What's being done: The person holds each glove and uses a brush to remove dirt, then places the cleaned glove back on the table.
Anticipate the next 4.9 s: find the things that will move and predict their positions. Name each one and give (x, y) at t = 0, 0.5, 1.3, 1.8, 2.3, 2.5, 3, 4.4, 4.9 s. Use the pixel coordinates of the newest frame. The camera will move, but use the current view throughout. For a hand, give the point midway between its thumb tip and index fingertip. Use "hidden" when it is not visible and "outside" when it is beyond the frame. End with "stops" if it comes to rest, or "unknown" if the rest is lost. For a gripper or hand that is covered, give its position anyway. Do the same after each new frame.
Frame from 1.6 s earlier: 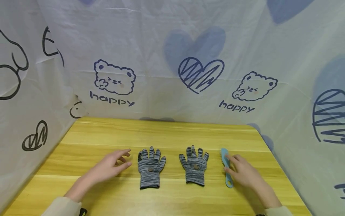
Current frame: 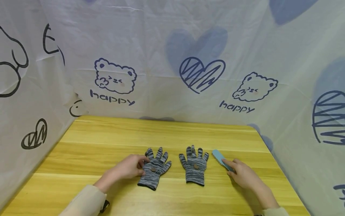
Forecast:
gray striped knit glove: (154, 169) (152, 166) (150, 163) (147, 155) (147, 143) (149, 138) (157, 129) (164, 139) (163, 140)
light blue brush: (225, 163) (225, 163) (228, 160) (222, 150) (205, 140) (197, 137) (177, 132) (176, 140) (177, 140)
left hand: (148, 166) (146, 159) (143, 157) (140, 150) (139, 142) (142, 137) (152, 129) (159, 136) (158, 137)
right hand: (220, 164) (220, 164) (224, 158) (217, 148) (202, 140) (194, 137) (177, 133) (174, 140) (175, 139)

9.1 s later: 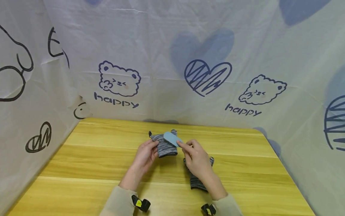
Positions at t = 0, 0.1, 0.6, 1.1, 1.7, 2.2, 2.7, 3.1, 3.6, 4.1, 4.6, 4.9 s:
light blue brush: (181, 144) (182, 144) (186, 141) (180, 144) (184, 142) (190, 141) (177, 147) (177, 147) (180, 145) (181, 144) (187, 140) (183, 141)
right hand: (178, 144) (179, 143) (184, 140) (178, 143) (182, 142) (187, 139) (175, 145) (175, 146) (177, 144) (179, 142) (184, 139) (180, 141)

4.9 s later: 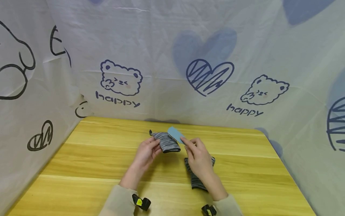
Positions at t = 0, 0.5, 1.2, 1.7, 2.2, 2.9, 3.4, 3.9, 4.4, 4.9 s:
gray striped knit glove: (165, 140) (173, 145) (167, 146) (172, 153) (170, 148) (164, 139) (163, 138) (164, 137) (167, 141) (168, 142)
light blue brush: (184, 141) (185, 143) (195, 139) (187, 141) (185, 143) (178, 144) (180, 143) (191, 140) (192, 136) (182, 142)
left hand: (160, 137) (167, 142) (162, 143) (166, 149) (162, 140) (158, 134) (157, 134) (157, 133) (162, 137) (164, 138)
right hand: (181, 140) (183, 141) (192, 137) (185, 139) (183, 141) (177, 143) (178, 142) (188, 138) (185, 137) (174, 146)

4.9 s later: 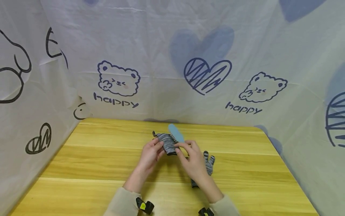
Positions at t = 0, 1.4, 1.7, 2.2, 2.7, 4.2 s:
gray striped knit glove: (167, 142) (171, 141) (174, 140) (181, 135) (182, 136) (170, 138)
light blue brush: (182, 142) (179, 145) (186, 140) (195, 135) (193, 136) (187, 141)
left hand: (163, 138) (167, 139) (169, 138) (176, 143) (179, 146) (165, 140)
right hand: (174, 146) (175, 146) (181, 141) (191, 135) (189, 136) (183, 141)

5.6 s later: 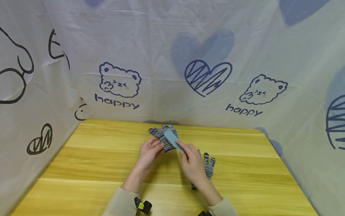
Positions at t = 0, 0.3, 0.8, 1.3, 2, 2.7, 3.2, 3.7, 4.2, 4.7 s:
light blue brush: (179, 146) (180, 145) (185, 142) (178, 146) (187, 143) (178, 146) (178, 146) (180, 146) (181, 145) (183, 145)
right hand: (177, 143) (179, 142) (182, 139) (176, 144) (183, 140) (176, 144) (176, 144) (177, 143) (178, 143) (181, 142)

